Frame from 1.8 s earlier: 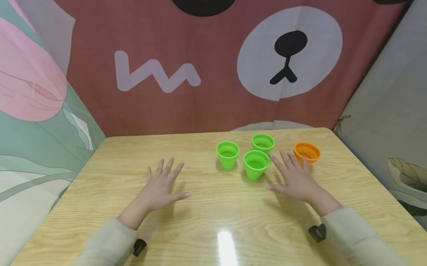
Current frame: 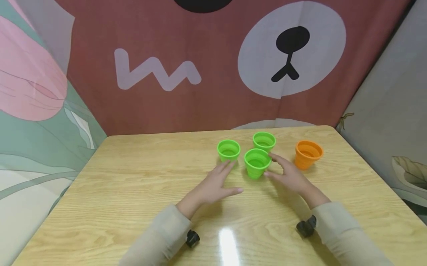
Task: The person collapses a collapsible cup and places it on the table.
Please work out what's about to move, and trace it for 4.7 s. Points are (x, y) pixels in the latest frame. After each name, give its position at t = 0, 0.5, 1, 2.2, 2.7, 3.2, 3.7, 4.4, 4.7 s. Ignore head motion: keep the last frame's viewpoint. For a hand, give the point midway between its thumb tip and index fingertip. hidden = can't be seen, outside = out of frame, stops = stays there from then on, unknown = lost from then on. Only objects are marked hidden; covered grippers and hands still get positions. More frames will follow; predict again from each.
green collapsible cup: (257, 163) (257, 163) (257, 163) (258, 167) (256, 172) (251, 179) (246, 184) (235, 190) (233, 190)
left hand: (241, 174) (249, 174) (254, 170) (254, 170) (251, 172) (245, 175) (240, 178) (228, 180) (225, 180)
right hand: (269, 163) (269, 162) (269, 161) (268, 165) (266, 168) (261, 174) (257, 177) (247, 180) (245, 180)

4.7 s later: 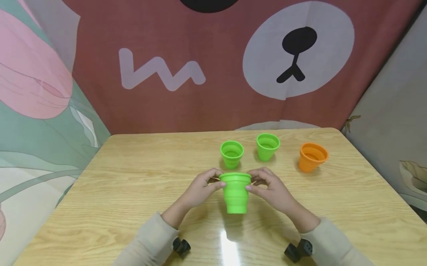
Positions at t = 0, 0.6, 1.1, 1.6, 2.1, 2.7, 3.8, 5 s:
green collapsible cup: (236, 192) (231, 198) (229, 203) (228, 201) (226, 194) (228, 199) (224, 191) (225, 185)
left hand: (228, 182) (224, 183) (222, 189) (220, 188) (217, 186) (220, 189) (212, 183) (212, 179)
right hand: (248, 182) (241, 189) (241, 194) (241, 193) (238, 190) (237, 190) (238, 185) (235, 180)

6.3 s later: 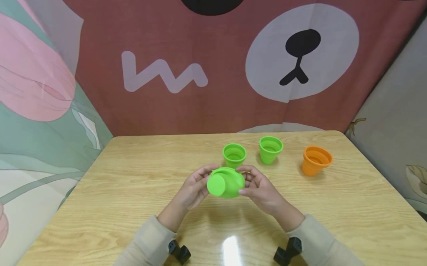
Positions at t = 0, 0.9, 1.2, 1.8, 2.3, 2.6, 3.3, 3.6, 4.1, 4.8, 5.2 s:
green collapsible cup: (225, 183) (226, 183) (228, 184) (228, 182) (224, 183) (225, 183) (228, 183) (227, 182) (225, 184) (228, 188) (228, 191)
left hand: (217, 173) (218, 176) (219, 177) (219, 174) (219, 173) (217, 175) (219, 175) (219, 174) (218, 174) (223, 180) (224, 184)

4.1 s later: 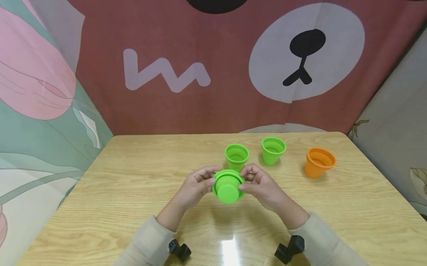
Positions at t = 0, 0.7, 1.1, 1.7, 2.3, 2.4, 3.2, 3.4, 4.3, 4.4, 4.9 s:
green collapsible cup: (228, 186) (231, 190) (231, 193) (232, 197) (232, 195) (231, 194) (231, 189) stops
left hand: (221, 176) (226, 182) (227, 185) (229, 190) (229, 190) (229, 188) (226, 180) (224, 179) (221, 181) stops
right hand: (243, 182) (241, 183) (239, 186) (238, 190) (240, 189) (240, 188) (242, 182) (242, 184) (240, 185) stops

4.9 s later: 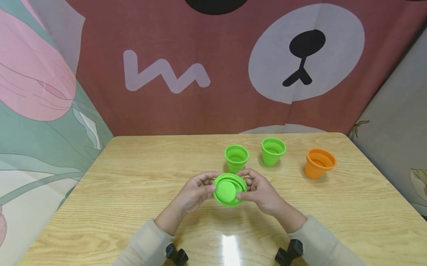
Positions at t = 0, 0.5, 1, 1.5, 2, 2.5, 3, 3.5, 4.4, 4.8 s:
green collapsible cup: (230, 190) (231, 189) (231, 189) (229, 190) (229, 188) (227, 186) (226, 186) (224, 185) (222, 186) (219, 184)

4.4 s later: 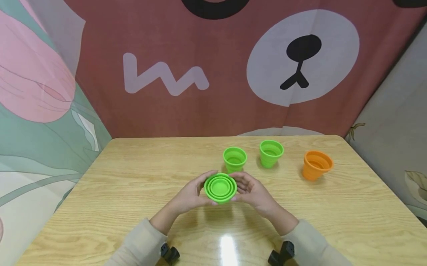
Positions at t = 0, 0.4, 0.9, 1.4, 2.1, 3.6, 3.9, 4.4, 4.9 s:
green collapsible cup: (220, 188) (217, 186) (209, 182) (198, 180) (187, 173) (165, 170) (166, 171) (166, 175) (167, 176)
left hand: (219, 187) (216, 185) (208, 181) (197, 178) (186, 171) (163, 168) (164, 170) (165, 175) (164, 176)
right hand: (233, 188) (231, 185) (239, 181) (250, 177) (252, 168) (243, 158) (241, 157) stops

